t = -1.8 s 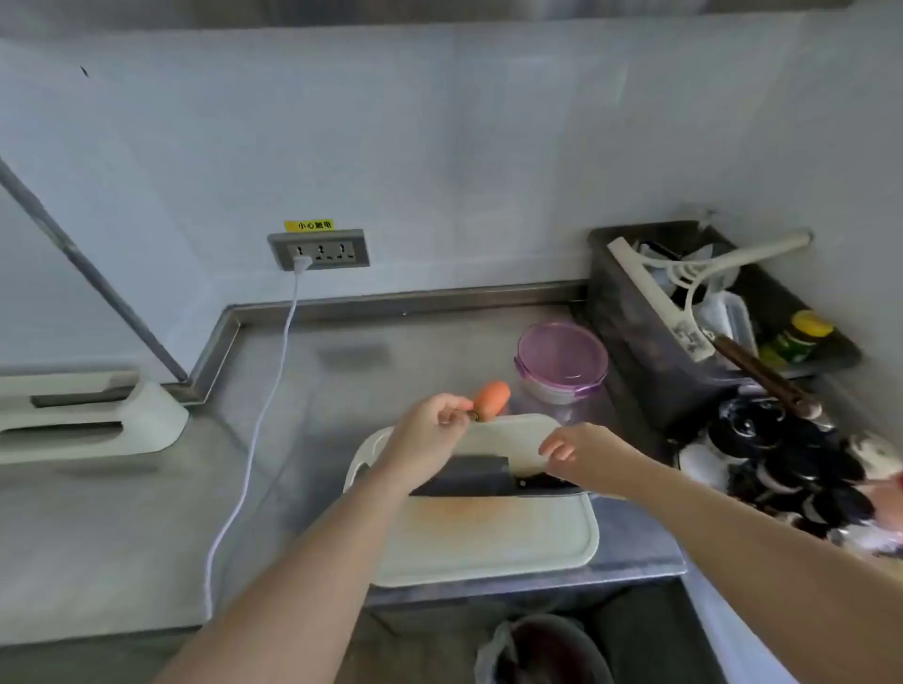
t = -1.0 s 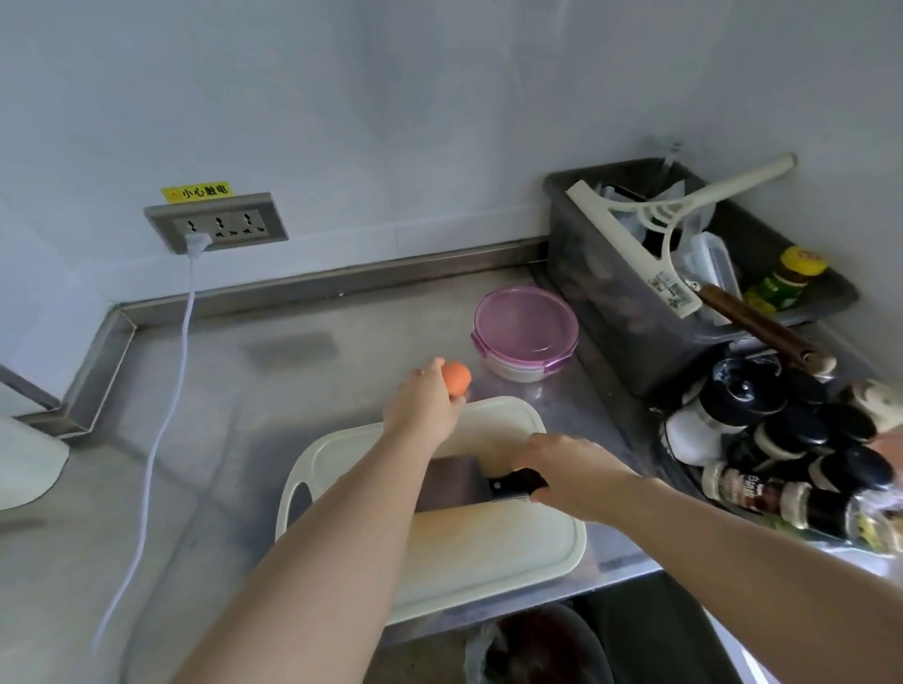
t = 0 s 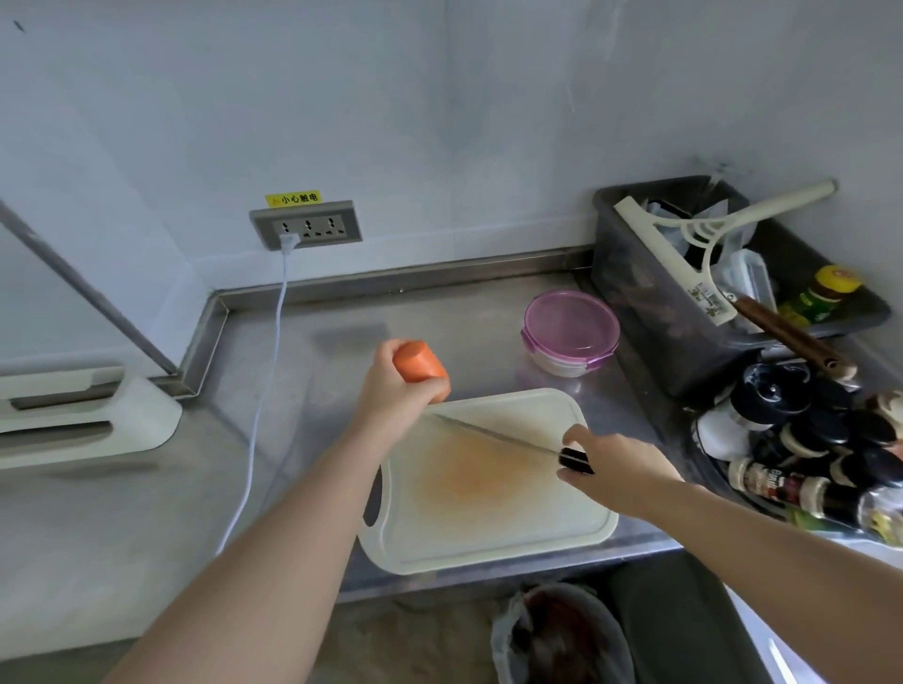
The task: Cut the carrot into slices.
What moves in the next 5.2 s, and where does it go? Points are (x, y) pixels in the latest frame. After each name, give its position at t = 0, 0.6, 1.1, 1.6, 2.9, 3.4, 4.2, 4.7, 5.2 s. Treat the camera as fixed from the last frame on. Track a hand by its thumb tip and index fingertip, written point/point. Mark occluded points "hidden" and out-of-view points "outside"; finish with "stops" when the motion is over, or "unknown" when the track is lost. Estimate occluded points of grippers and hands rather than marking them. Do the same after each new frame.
kitchen knife with black handle: (519, 441) (545, 422) (540, 428) (536, 431) (512, 429) (507, 432) (596, 406) (599, 408) (596, 400)
carrot: (419, 367) (491, 456) (497, 466) (499, 456) (497, 454) (496, 455) (499, 434) stops
left hand: (446, 382)/(415, 341) (507, 465)/(483, 425) (506, 472)/(493, 438) (506, 458)/(494, 432) (504, 459)/(495, 437) (506, 464)/(497, 431) (532, 450)/(519, 404) (513, 437)/(510, 402) (525, 452)/(527, 421)
right hand: (557, 461)/(563, 435) (577, 456)/(579, 457) (563, 451)/(572, 462) (572, 458)/(558, 456) (544, 463)/(541, 465) (542, 467)/(532, 441) (624, 431)/(634, 452) (631, 437)/(643, 459) (623, 424)/(636, 444)

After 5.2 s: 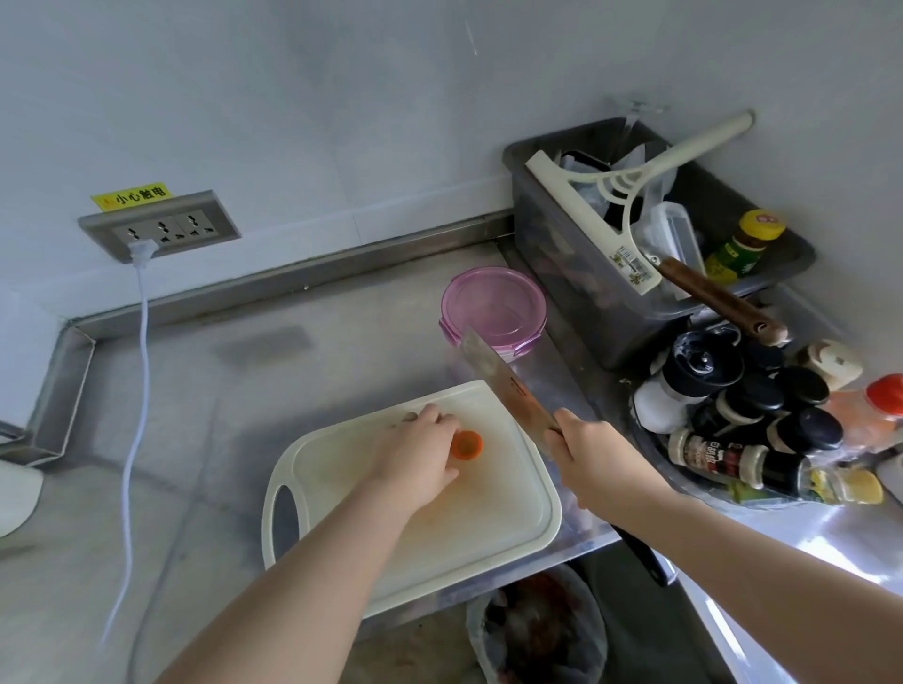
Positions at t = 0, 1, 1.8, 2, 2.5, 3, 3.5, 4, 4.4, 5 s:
kitchen knife with black handle: (519, 401) (599, 376) (442, 417) (434, 419) (416, 448) (410, 446) (403, 441) (405, 445) (407, 444) (377, 456)
carrot: (425, 438) (422, 450) (411, 454) (410, 453) (409, 457) (409, 459) (409, 454) stops
round carrot end piece: (466, 444) (563, 423) stops
left hand: (456, 462)/(455, 424) (564, 426)/(552, 385) (429, 464)/(396, 443) (430, 465)/(394, 441) (395, 455)/(396, 448) (398, 455)/(398, 450) (402, 457)/(401, 449) (397, 451)/(390, 443) (401, 457)/(391, 436) (383, 475)/(381, 479)
right hand: (552, 421)/(566, 445) (625, 407)/(647, 429) (472, 439)/(483, 453) (472, 443)/(479, 454) (462, 475)/(458, 472) (465, 498)/(444, 466) (455, 493)/(438, 468) (449, 495)/(436, 457) (449, 492)/(439, 470) (417, 503)/(409, 472)

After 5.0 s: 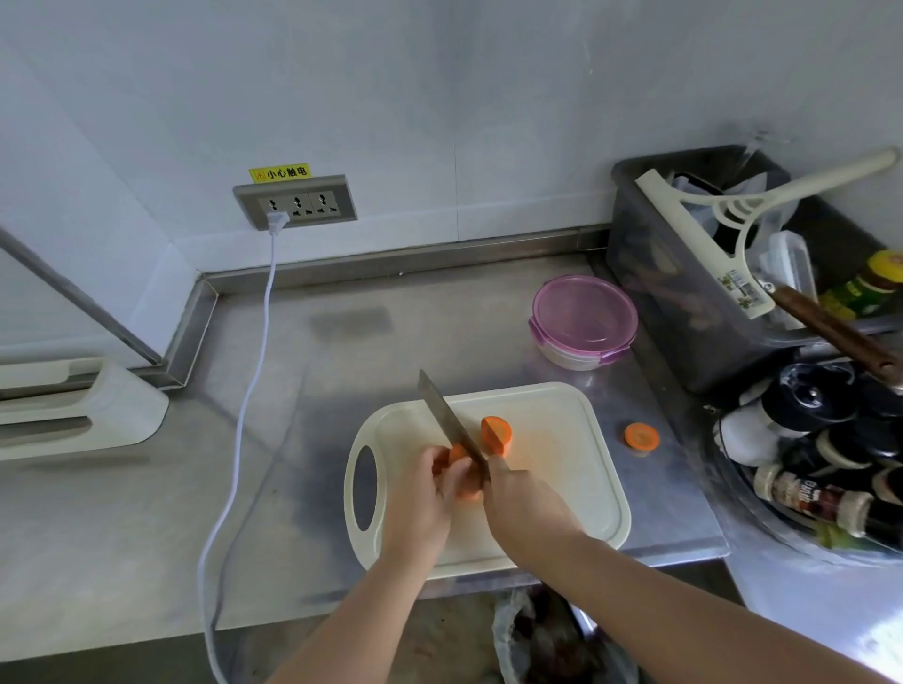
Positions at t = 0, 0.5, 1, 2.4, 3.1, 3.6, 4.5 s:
kitchen knife with black handle: (460, 433) (465, 417) (553, 374) (528, 444) (522, 446) (531, 436) (518, 446)
carrot: (495, 436) (495, 436) (500, 437) (519, 467) stops
carrot half: (460, 472) (465, 474) (421, 457) stops
left hand: (466, 451)/(463, 455) (480, 471)/(458, 450) (521, 460)/(504, 394) (523, 466)/(517, 457) (522, 464)/(518, 451) (526, 463)/(520, 453) (524, 461)/(511, 454)
right hand: (494, 483)/(486, 454) (505, 455)/(499, 425) (579, 407)/(583, 417) (581, 495)/(560, 468) (580, 500)/(557, 480) (577, 478)/(564, 467) (574, 505)/(551, 482)

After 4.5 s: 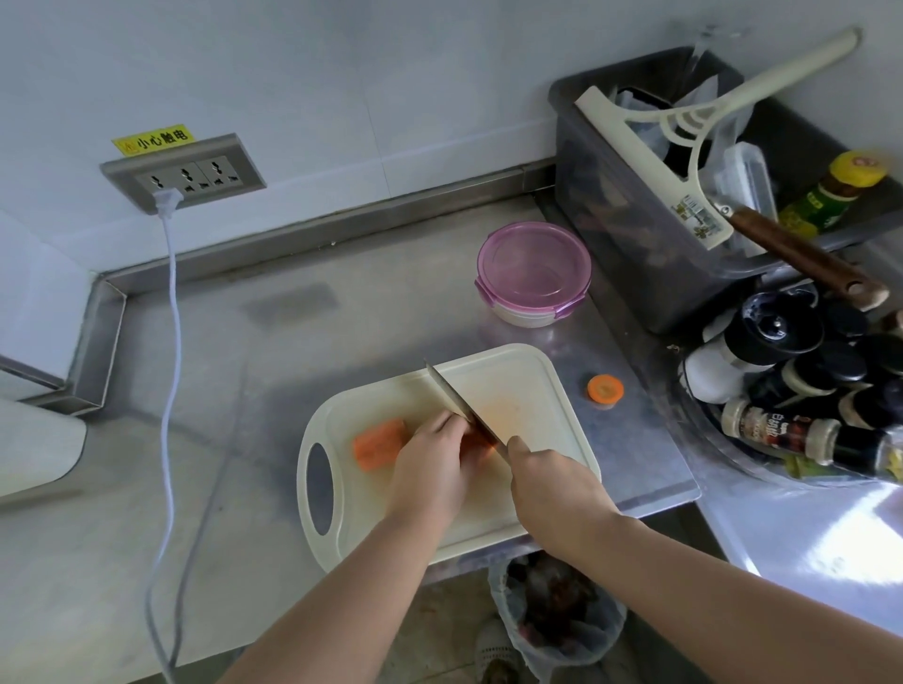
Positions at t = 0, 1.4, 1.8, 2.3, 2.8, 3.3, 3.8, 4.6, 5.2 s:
right hand: (541, 474)/(515, 452) (545, 480)/(519, 452) (535, 475)/(515, 457) (534, 452)/(519, 444) (529, 460)/(514, 450) (525, 466)/(511, 455) (515, 443)/(510, 436) (527, 464)/(508, 446) (515, 455)/(511, 451)

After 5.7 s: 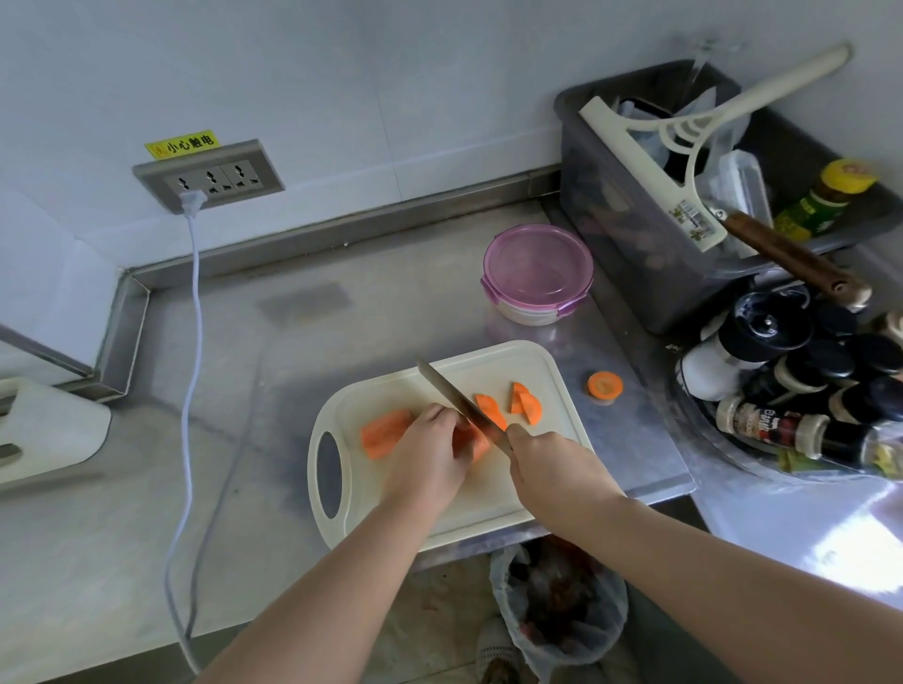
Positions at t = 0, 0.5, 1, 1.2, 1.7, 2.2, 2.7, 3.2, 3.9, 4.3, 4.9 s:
right hand: (526, 446)/(510, 429) (535, 458)/(512, 438) (524, 459)/(507, 442) (515, 439)/(522, 448) (524, 450)/(515, 445) (531, 457)/(511, 439) (519, 457)/(512, 450) stops

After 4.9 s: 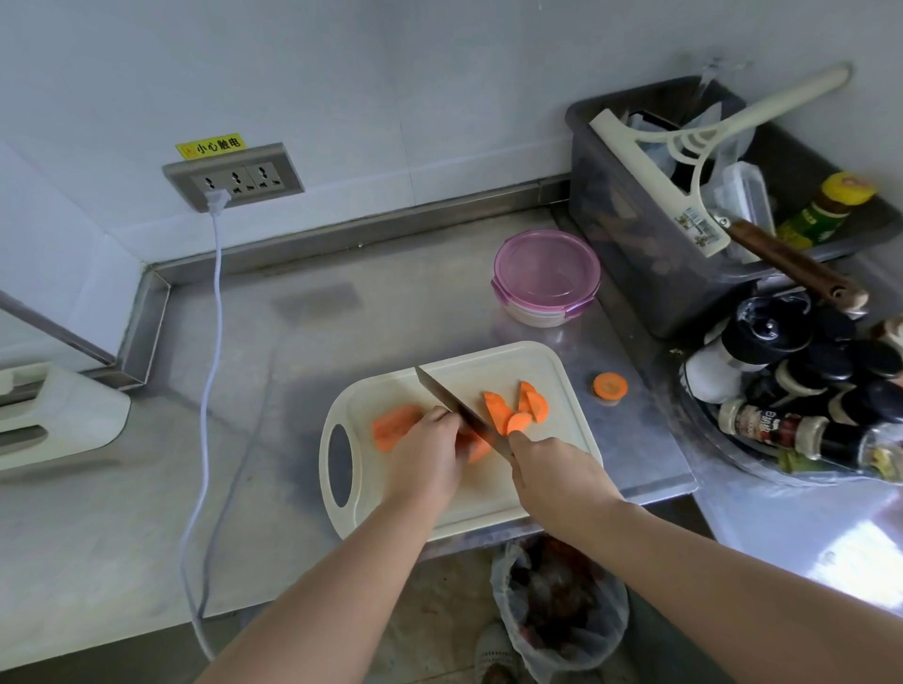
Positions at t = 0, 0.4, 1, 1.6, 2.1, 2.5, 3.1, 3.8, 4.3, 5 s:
right hand: (523, 453)/(515, 444) (527, 461)/(511, 442) (510, 440)/(516, 451) (514, 444)/(514, 445) (518, 456)/(505, 445) (511, 456)/(509, 453) (511, 444)/(512, 444) (515, 457)/(506, 451) (513, 435)/(523, 448) (511, 445)/(514, 445)

